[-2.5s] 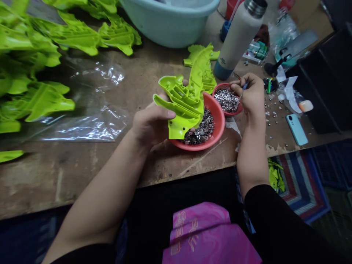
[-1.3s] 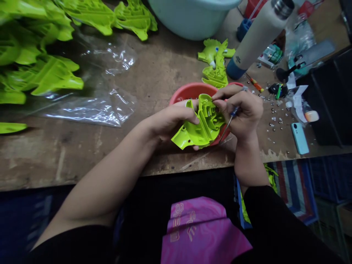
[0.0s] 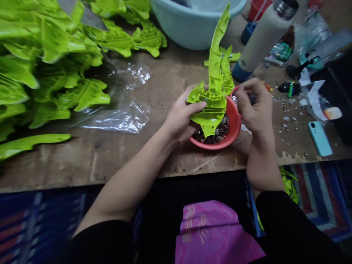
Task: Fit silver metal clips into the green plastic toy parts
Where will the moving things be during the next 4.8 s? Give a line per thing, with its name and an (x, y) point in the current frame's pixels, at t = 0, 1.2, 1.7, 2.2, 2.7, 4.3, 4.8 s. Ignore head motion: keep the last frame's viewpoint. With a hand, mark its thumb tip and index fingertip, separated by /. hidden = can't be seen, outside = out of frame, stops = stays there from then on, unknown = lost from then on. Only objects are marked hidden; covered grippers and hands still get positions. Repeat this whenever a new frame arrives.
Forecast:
green plastic dinosaur toy half: (211, 103) (214, 101) (213, 101) (209, 100) (206, 100) outside (303, 203)
small screwdriver with clear handle: (228, 114) (213, 111) (214, 108) (219, 92) (211, 106) outside (344, 209)
left hand: (211, 106)/(206, 90) (213, 103)/(207, 94) (210, 106)/(204, 92) (209, 103)/(199, 88) (207, 100)/(196, 89) unknown
right hand: (236, 96)/(232, 97) (213, 111)/(228, 107) (209, 110)/(233, 106) (217, 96)/(235, 102) (210, 109)/(229, 108) outside/(344, 210) (310, 199)/(304, 199)

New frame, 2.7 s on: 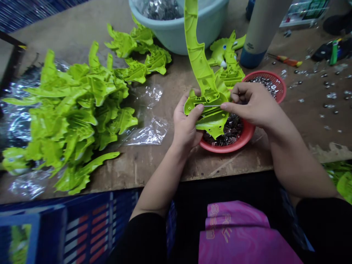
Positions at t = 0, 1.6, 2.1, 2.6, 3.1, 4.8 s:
green plastic dinosaur toy half: (209, 103) outside outside hidden hidden hidden
green plastic dinosaur toy half: hidden hidden hidden hidden (187, 111) (191, 89)
small screwdriver with clear handle: (217, 106) outside outside outside hidden (217, 112)
right hand: (215, 110)/(237, 104) outside outside outside (212, 150)/(214, 116) (221, 118)/(211, 118)

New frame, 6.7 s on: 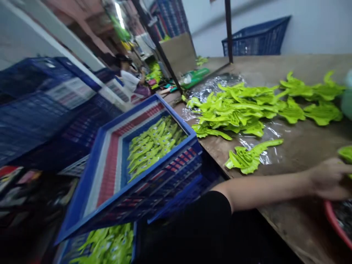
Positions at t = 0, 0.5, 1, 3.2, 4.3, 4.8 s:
green plastic dinosaur toy half: (346, 154) outside outside outside outside outside
left hand: outside (350, 147)/(337, 118) outside/(334, 127) outside outside outside

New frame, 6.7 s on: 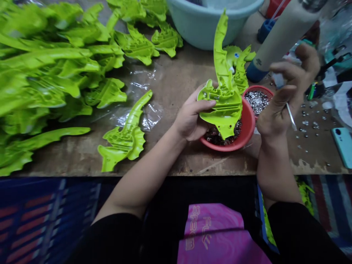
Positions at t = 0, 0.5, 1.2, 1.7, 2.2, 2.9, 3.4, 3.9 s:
green plastic dinosaur toy half: (223, 99) (223, 103) (230, 105) (227, 105) (228, 106) outside hidden hidden
green plastic dinosaur toy half: (125, 139) (125, 139) (125, 139) (125, 139) (125, 139) (135, 126) (127, 171) hidden
small screwdriver with clear handle: (288, 109) (225, 106) (235, 94) (243, 84) (252, 85) hidden hidden (284, 185)
left hand: (220, 103)/(217, 88) (226, 108)/(220, 89) (230, 107)/(228, 100) (226, 108)/(218, 95) (216, 103)/(218, 95) (158, 126)/(143, 123) (127, 94)/(131, 91) unknown
right hand: (284, 93)/(260, 77) (223, 110)/(232, 121) (228, 114)/(241, 95) (246, 87)/(242, 103) (234, 93)/(237, 104) outside outside (270, 167)/(250, 131)

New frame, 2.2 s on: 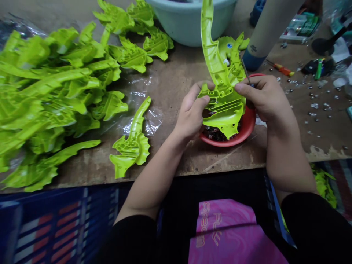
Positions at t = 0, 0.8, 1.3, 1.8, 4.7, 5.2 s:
green plastic dinosaur toy half: (224, 99) outside hidden hidden hidden hidden
green plastic dinosaur toy half: (131, 145) (137, 131) (129, 172) hidden hidden (209, 89)
small screwdriver with clear handle: (246, 73) hidden hidden (287, 175) (248, 100) (278, 71)
left hand: (210, 98)/(212, 90) (160, 129)/(146, 128) (119, 104)/(125, 99) unknown
right hand: (228, 85)/(234, 96) outside outside (266, 159)/(246, 123) (224, 84)/(242, 87) (250, 80)/(266, 76)

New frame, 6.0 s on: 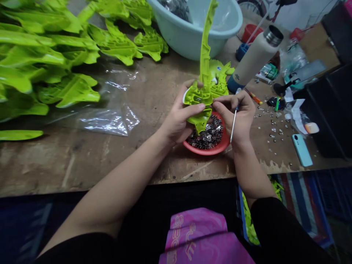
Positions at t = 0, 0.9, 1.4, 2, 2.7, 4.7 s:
green plastic dinosaur toy half: (201, 99) (202, 124) (203, 124) (206, 108) (212, 107) (326, 208)
green plastic dinosaur toy half: (118, 45) (118, 45) (118, 45) (118, 45) (118, 45) (161, 97)
small screwdriver with clear handle: (234, 119) (231, 120) (226, 122) (209, 107) (211, 114) outside
left hand: (211, 108)/(200, 87) (203, 124)/(217, 104) (201, 126)/(217, 109) (209, 110)/(199, 95) (213, 105)/(204, 102) (182, 118)/(151, 112)
right hand: (212, 105)/(229, 110) (213, 114)/(218, 121) (213, 112)/(212, 115) (209, 109)/(215, 115) (210, 115)/(222, 104) (336, 214)/(332, 225)

